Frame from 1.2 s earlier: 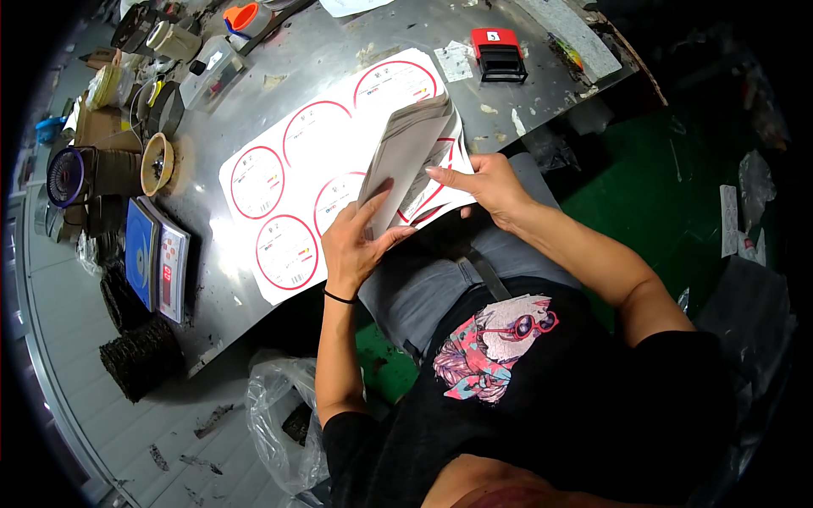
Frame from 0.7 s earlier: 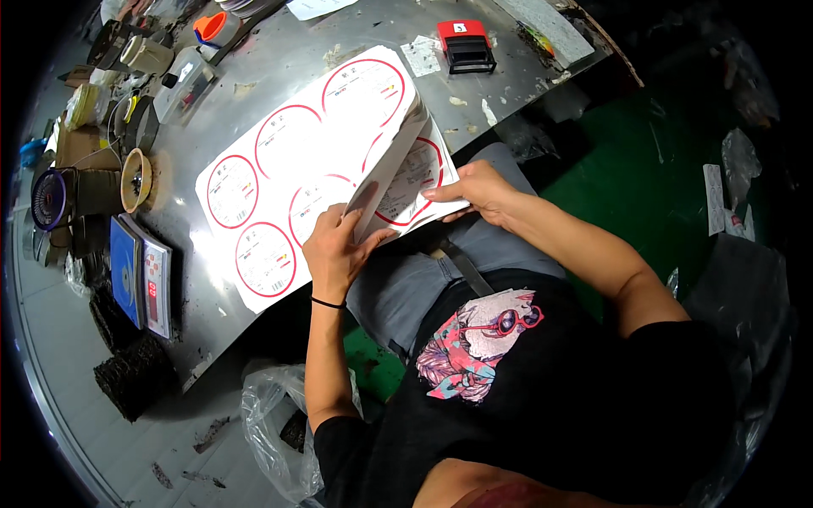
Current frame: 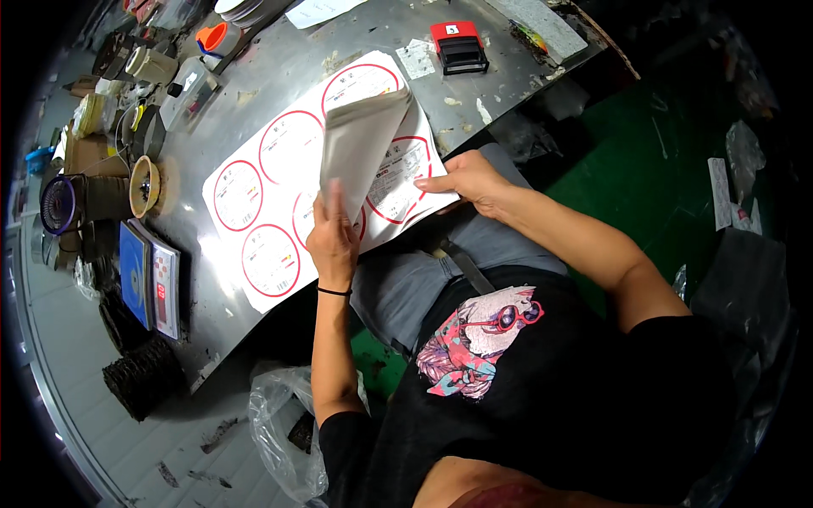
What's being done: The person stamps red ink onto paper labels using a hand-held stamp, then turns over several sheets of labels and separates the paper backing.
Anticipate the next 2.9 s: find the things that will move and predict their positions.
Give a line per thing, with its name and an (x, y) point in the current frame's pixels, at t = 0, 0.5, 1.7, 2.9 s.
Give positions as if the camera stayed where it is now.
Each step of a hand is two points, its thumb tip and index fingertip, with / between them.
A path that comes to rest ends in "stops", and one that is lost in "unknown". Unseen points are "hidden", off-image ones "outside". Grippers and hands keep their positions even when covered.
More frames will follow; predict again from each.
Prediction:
stack of white label sheets with red circles: (320, 180) (322, 176) (289, 165) (284, 189)
left hand: (345, 207)/(337, 179) (374, 211)/(357, 196) (221, 251)/(226, 263) (225, 249)/(223, 247)
right hand: (420, 184)/(425, 184) (422, 161)/(427, 183) (376, 140)/(364, 129) (357, 123)/(369, 127)

